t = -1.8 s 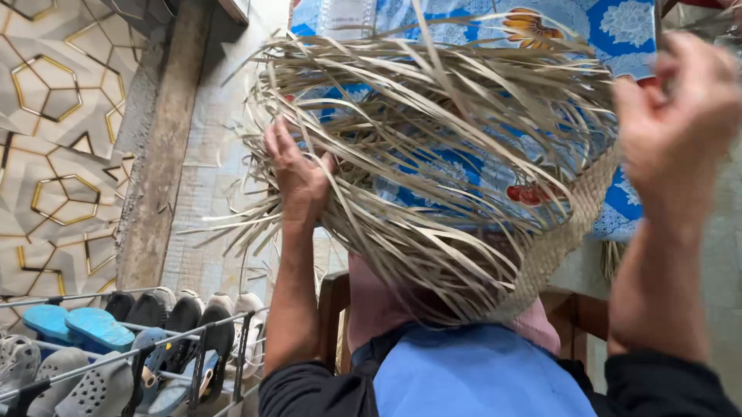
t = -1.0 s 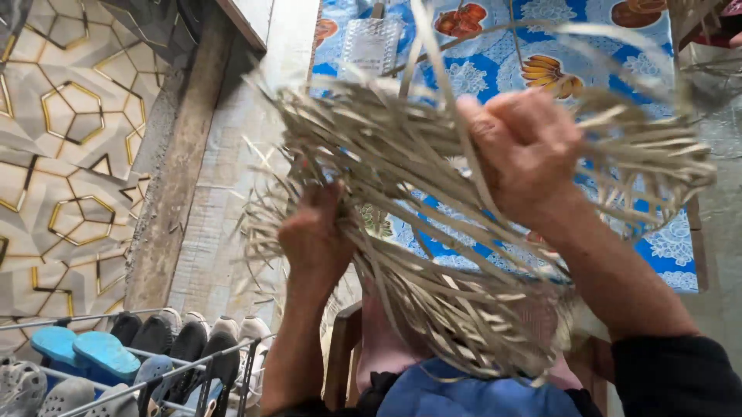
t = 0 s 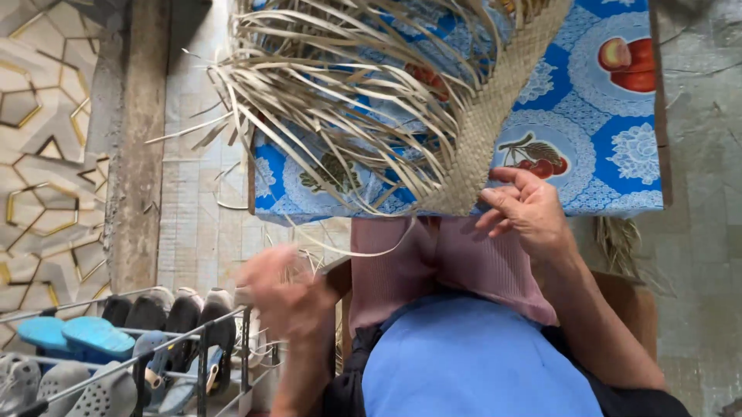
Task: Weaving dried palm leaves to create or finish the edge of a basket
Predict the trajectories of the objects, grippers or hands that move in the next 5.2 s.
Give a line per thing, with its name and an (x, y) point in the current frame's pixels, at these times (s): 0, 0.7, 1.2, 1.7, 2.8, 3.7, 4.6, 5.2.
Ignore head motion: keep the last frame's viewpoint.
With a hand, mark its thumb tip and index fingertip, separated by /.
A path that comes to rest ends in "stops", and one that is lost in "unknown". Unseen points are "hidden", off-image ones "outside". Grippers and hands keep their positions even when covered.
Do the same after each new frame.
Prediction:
partly woven palm-leaf piece with loose strands: (406, 98) (412, 110) (410, 118) (414, 111) (414, 117) (408, 126) stops
left hand: (301, 250)/(283, 238) (418, 219)/(415, 220) (416, 230)/(413, 221) (413, 222)/(416, 227) (424, 222)/(421, 224) (423, 212)/(419, 221) (424, 233)/(421, 232) (425, 233)/(423, 237)
right hand: (486, 193)/(492, 177) (464, 208)/(477, 201) (471, 204)/(481, 197) (471, 204)/(485, 198) (470, 206)/(484, 202) (471, 207)/(483, 202) (431, 254)/(434, 222) (416, 221)/(428, 204)

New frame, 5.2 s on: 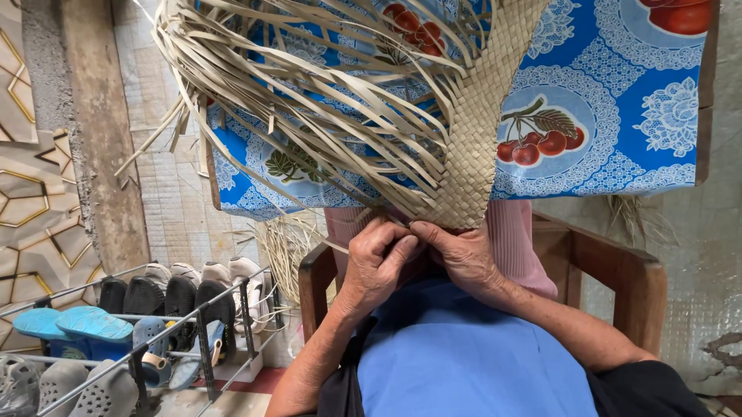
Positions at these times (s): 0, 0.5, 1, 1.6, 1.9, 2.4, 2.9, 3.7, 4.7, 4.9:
partly woven palm-leaf piece with loose strands: (392, 98) (388, 100) (386, 104) (386, 110) (385, 114) (385, 116) (384, 118) (386, 116) (381, 113) (379, 113)
left hand: (413, 237)/(411, 240) (415, 244)/(411, 250) (403, 237)/(405, 234) (414, 224)/(404, 241) (381, 226)/(389, 240) (401, 241)/(395, 244) (393, 232)/(387, 235) (394, 245)/(395, 240) (393, 227)/(390, 229) (394, 232)/(391, 230)
right hand: (403, 221)/(416, 199) (406, 213)/(417, 226) (450, 199)/(457, 196) (444, 206)/(454, 209) (456, 205)/(468, 217) (444, 219)/(459, 231) (442, 221)/(457, 234) (439, 217)/(455, 231) (403, 210)/(389, 211) (396, 212)/(385, 210)

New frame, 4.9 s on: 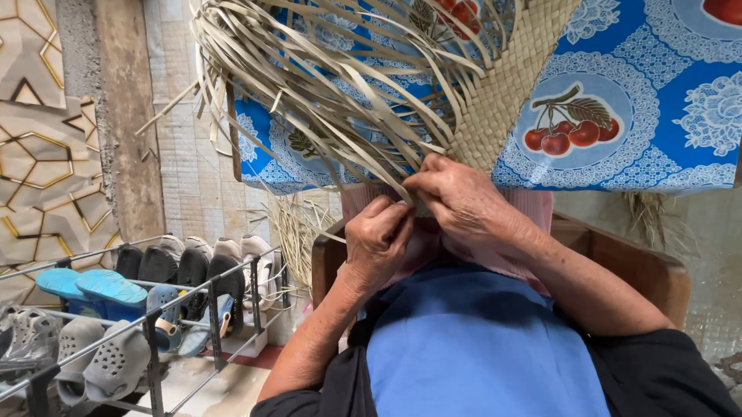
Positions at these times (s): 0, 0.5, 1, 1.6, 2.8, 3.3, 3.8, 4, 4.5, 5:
partly woven palm-leaf piece with loose strands: (408, 90) (408, 91) (409, 89) (405, 91) (413, 85) (416, 79) (417, 75) (416, 80) (414, 88) (419, 83)
left hand: (413, 214)/(410, 211) (412, 207)/(410, 218) (417, 206)/(410, 218) (422, 201)/(414, 220) (436, 199)/(430, 206) (435, 190)/(416, 212) (441, 191)/(409, 222) (443, 197)/(423, 219) (394, 211)/(410, 218) (413, 218)/(410, 215)
right hand: (417, 193)/(406, 191) (429, 230)/(437, 223) (445, 205)/(436, 200) (427, 210)/(425, 204) (431, 186)/(442, 187) (459, 237)/(465, 236) unknown

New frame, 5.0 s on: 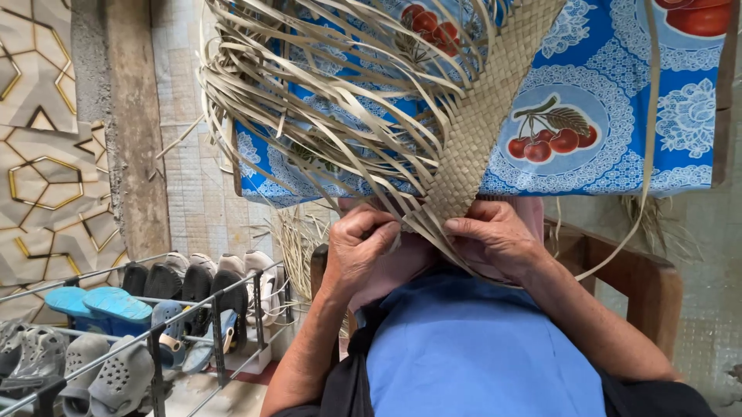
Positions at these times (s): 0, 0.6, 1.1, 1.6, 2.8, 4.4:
left hand: (400, 225)/(398, 222) (398, 225)/(397, 223) (394, 216)/(400, 219) (423, 205)/(411, 204) (421, 189)/(403, 211) (386, 227)/(366, 211)
right hand: (436, 221)/(455, 227) (425, 232)/(427, 228) (414, 235)/(416, 226) (409, 239)/(426, 235) (419, 334)/(414, 316) (463, 211)/(466, 222)

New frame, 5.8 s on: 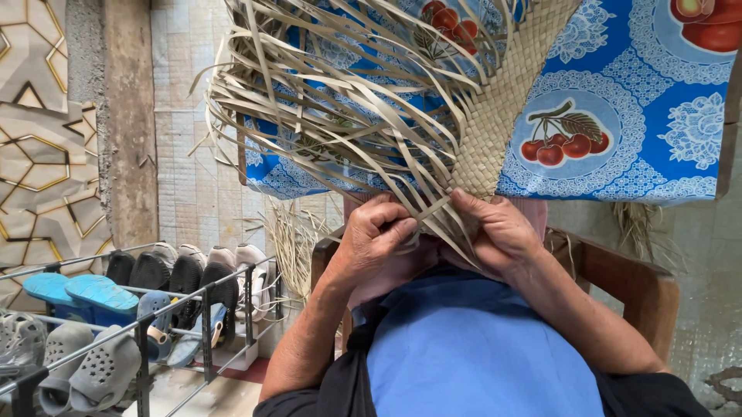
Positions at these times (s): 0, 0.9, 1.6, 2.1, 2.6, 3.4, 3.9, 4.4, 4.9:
partly woven palm-leaf piece with loose strands: (412, 98) (411, 98) (410, 102) (411, 100) (413, 97) (398, 105) stops
right hand: (447, 184)/(445, 193) (432, 220)/(436, 212) (424, 213)/(432, 200) (428, 221)/(436, 212) (432, 212)/(440, 207) (442, 199)/(441, 196) (398, 199)/(398, 196) (427, 247)/(436, 243) (427, 234)/(432, 226)

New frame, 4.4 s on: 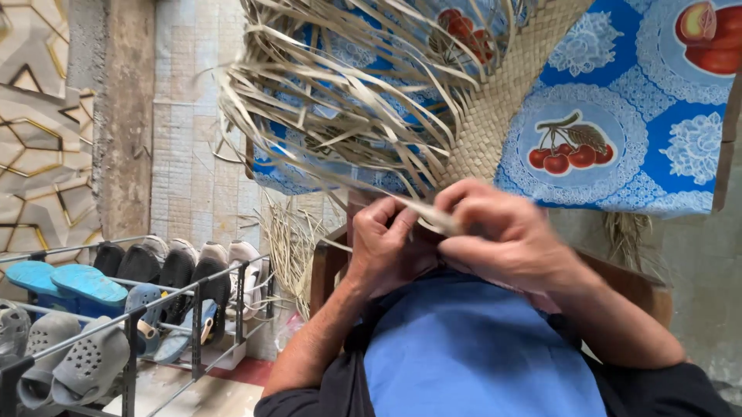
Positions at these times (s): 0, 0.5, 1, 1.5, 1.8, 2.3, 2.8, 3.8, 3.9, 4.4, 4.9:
left hand: (417, 212)/(416, 216) (417, 213)/(419, 217) (418, 213)/(419, 210) (422, 207)/(422, 206) (422, 206)/(421, 206) (427, 208)/(427, 215) (429, 207)/(429, 213) (434, 215)/(433, 213) (434, 216)/(433, 213) (436, 214)/(432, 213) (427, 205)/(430, 207)
right hand: (440, 245)/(449, 241) (435, 234)/(440, 227) (439, 220)/(429, 224) (458, 197)/(438, 142) (429, 199)/(420, 194) (435, 242)/(456, 237) (480, 188)/(498, 181) (443, 230)/(456, 226) (448, 232)/(456, 233) (455, 217)/(453, 223) (436, 218)/(445, 221)

